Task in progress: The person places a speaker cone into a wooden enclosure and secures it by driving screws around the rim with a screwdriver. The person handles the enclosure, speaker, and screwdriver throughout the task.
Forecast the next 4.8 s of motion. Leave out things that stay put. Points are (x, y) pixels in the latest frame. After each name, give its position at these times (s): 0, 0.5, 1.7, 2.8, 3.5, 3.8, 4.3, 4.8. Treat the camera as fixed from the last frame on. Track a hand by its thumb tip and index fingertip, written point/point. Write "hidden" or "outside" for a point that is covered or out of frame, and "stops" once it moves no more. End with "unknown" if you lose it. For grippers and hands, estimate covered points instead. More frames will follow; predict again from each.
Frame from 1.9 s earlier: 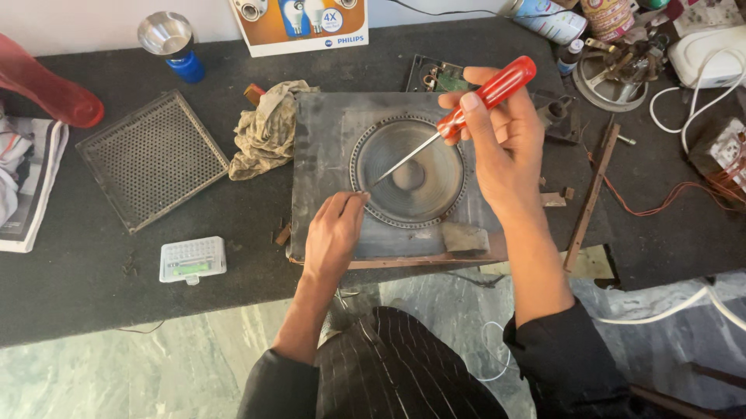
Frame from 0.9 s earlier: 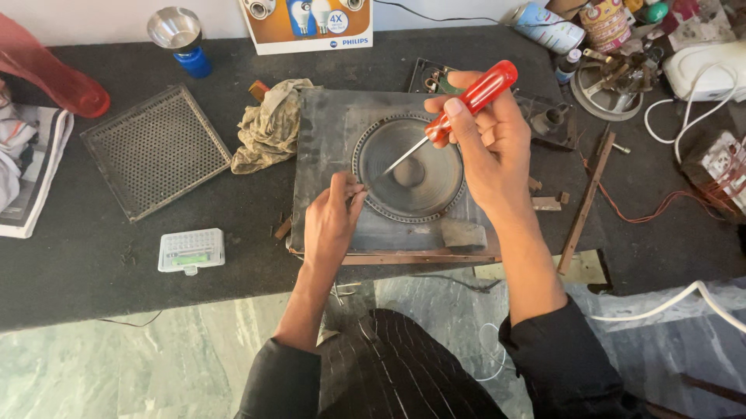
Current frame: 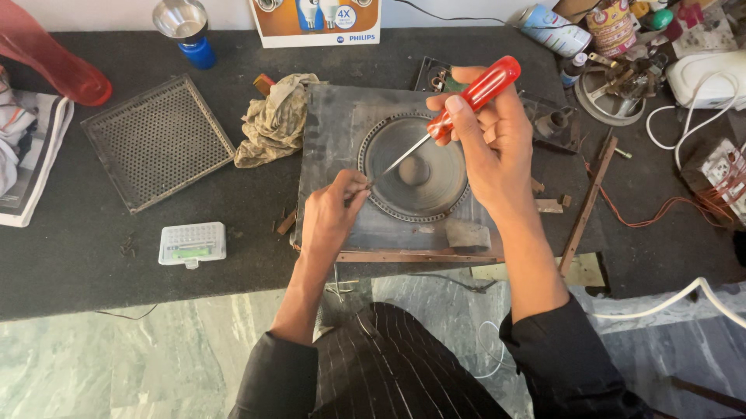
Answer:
red-handled screwdriver: (446, 122) (447, 119) (444, 106) (425, 113) (461, 111) (459, 117) stops
right hand: (457, 104)/(459, 76) (455, 99)/(458, 72) (457, 77)/(457, 56) (422, 100)/(425, 73) (484, 84)/(486, 60) (480, 92)/(481, 73) stops

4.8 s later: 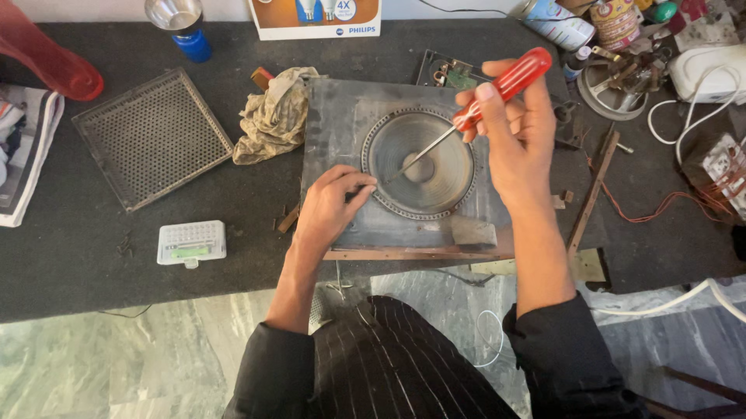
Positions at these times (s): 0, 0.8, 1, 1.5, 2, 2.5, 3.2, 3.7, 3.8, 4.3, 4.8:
red-handled screwdriver: (469, 116) (461, 114) (453, 116) (439, 122) (446, 127) (478, 133) (504, 146) (501, 150) (503, 151) (513, 144) (485, 129)
right hand: (489, 91)/(491, 69) (480, 90)/(480, 68) (463, 92)/(464, 66) (427, 107)/(452, 87) (444, 108)/(466, 94) (501, 106)/(508, 97) (558, 121)/(551, 122) (562, 128)/(547, 133) (565, 128)/(550, 133) (579, 117)/(564, 120) (524, 101)/(526, 89)

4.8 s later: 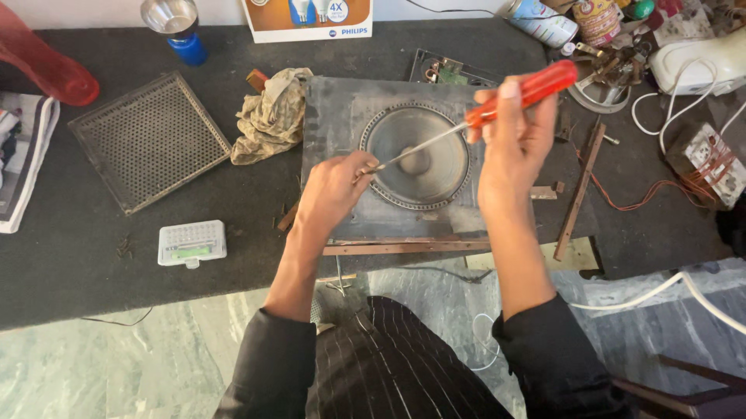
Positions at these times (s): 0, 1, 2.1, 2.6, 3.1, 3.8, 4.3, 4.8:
red-handled screwdriver: (477, 118) (414, 86) (420, 84) (420, 87) (412, 85) (443, 92) (493, 94) (493, 94)
left hand: (372, 176)/(373, 160) (372, 177)/(368, 162) (374, 179)/(370, 164) (370, 179)/(369, 162) (367, 180)/(370, 162) (378, 183)/(377, 174) (373, 161)/(370, 152) (368, 167)/(369, 157)
right hand: (512, 89)/(513, 79) (408, 61)/(421, 44) (400, 83)/(410, 70) (407, 92)/(407, 72) (397, 93)/(400, 73) (432, 88)/(436, 76) (506, 76)/(505, 73) (508, 73)/(506, 72)

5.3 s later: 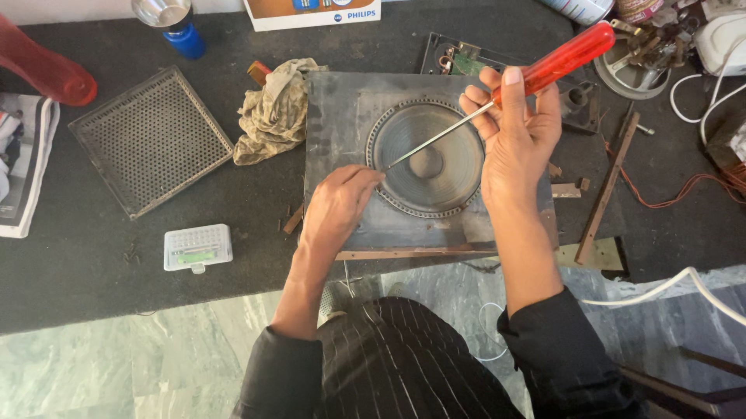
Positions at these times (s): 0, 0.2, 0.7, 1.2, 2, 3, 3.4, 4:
red-handled screwdriver: (501, 98) (501, 101) (516, 107) (521, 112) (522, 119) (510, 112) (514, 110) (526, 122)
small dark screw: (384, 172) (385, 175) (388, 177) (389, 178) (388, 173) (386, 160) (385, 154) (392, 159)
left hand: (375, 185)/(379, 176) (378, 187)/(379, 176) (378, 199)/(382, 186) (383, 196)/(381, 185) (377, 176)/(377, 166) (377, 168)/(381, 154) (376, 165)/(379, 150) (386, 167)/(385, 155)
right hand: (515, 76)/(514, 73) (514, 78)/(513, 76) (529, 87)/(529, 81) (536, 90)/(533, 85) (546, 97)/(541, 96) (545, 87)/(533, 96) (550, 86)/(538, 93) (564, 98)/(551, 103)

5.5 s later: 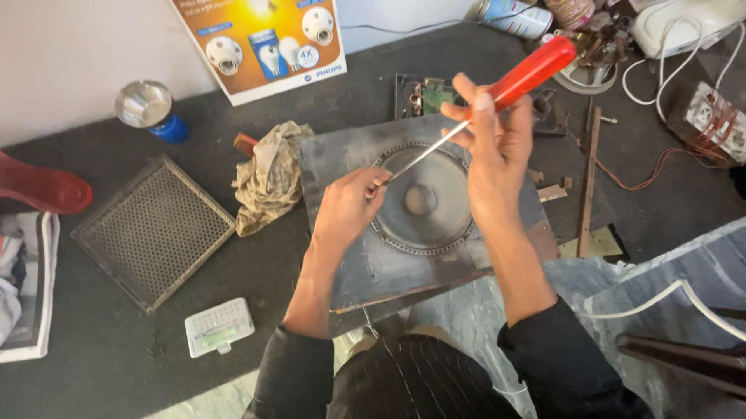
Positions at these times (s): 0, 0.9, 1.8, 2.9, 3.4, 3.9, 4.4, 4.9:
red-handled screwdriver: (484, 108) (486, 80) (503, 74) (534, 68) (526, 75) (525, 64) (516, 59) (510, 66)
small dark screw: (386, 182) (415, 161) (461, 147) stops
left hand: (383, 188)/(387, 174) (412, 171)/(415, 155) (461, 151)/(459, 140) (458, 158)/(459, 145) (459, 153)/(461, 140) (470, 151)/(465, 144) stops
right hand: (485, 100)/(482, 90) (479, 93)/(485, 72) (498, 93)/(502, 65) (523, 82)/(531, 62) (510, 86)/(530, 62) (515, 74)/(520, 38) (514, 71)/(519, 40) (509, 74)/(513, 44)

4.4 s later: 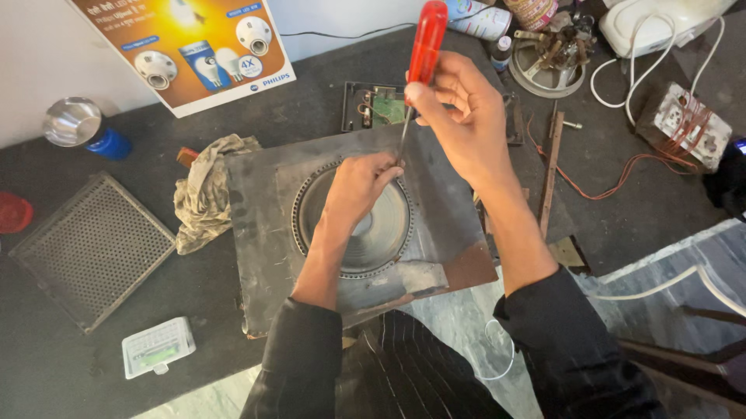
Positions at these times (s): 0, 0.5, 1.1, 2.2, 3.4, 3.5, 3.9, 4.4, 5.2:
red-handled screwdriver: (418, 81) (415, 88) (414, 91) (421, 92) (429, 103) (427, 100) (408, 99) (417, 102) (421, 99)
right hand: (415, 95)/(422, 60) (413, 97)/(418, 64) (413, 98)/(410, 63) (413, 102)/(416, 61) (407, 114)/(429, 70) (408, 115)/(418, 76) (414, 113)/(410, 61) (397, 112)/(414, 71) (417, 108)/(419, 65)

